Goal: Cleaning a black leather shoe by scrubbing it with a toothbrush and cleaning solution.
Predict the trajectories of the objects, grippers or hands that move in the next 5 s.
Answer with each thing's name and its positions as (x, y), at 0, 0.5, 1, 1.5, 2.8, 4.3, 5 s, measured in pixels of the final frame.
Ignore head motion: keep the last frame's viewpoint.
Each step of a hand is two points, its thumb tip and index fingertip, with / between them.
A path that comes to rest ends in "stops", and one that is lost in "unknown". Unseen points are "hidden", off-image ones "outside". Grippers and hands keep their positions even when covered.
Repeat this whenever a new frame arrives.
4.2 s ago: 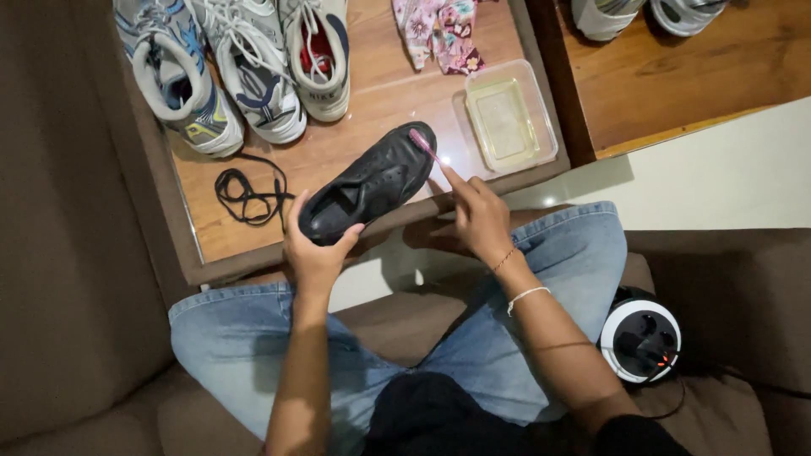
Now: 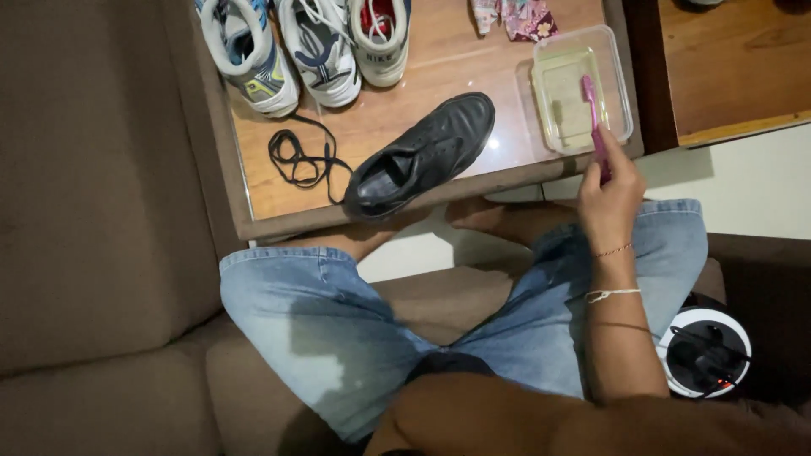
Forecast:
pink toothbrush: (596, 124) (581, 123) (590, 121) (507, 145) (483, 159) (482, 157) (470, 158)
right hand: (597, 166)/(599, 126) (582, 160)/(582, 121) (589, 159)/(593, 122) (528, 187)/(517, 164) (512, 198)/(494, 172) (510, 194)/(494, 167) (494, 196)/(477, 167)

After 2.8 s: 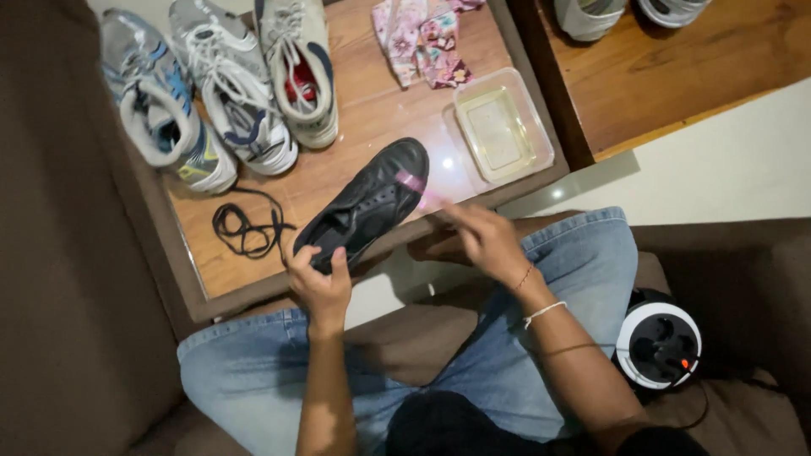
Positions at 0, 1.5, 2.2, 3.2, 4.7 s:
pink toothbrush: (428, 195) (427, 193) (416, 195) (518, 141) (427, 177)
left hand: (342, 246)/(314, 249) (350, 251)/(290, 236) (356, 251)/(294, 236) (354, 251)/(293, 234) (349, 255)/(288, 242)
right hand: (462, 227)/(440, 206) (460, 223)/(439, 201) (445, 228)/(424, 203) (527, 185)/(519, 153) (453, 213)/(438, 187)

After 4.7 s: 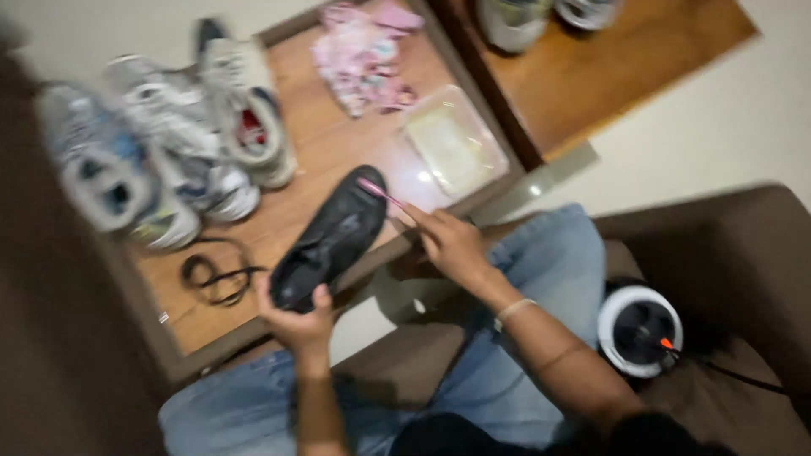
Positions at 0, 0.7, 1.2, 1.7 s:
pink toothbrush: (392, 200) (380, 212) (374, 200) (387, 197)
right hand: (422, 232)/(403, 209) (413, 234)/(389, 221) (408, 221)/(379, 207) (430, 224)/(393, 199)

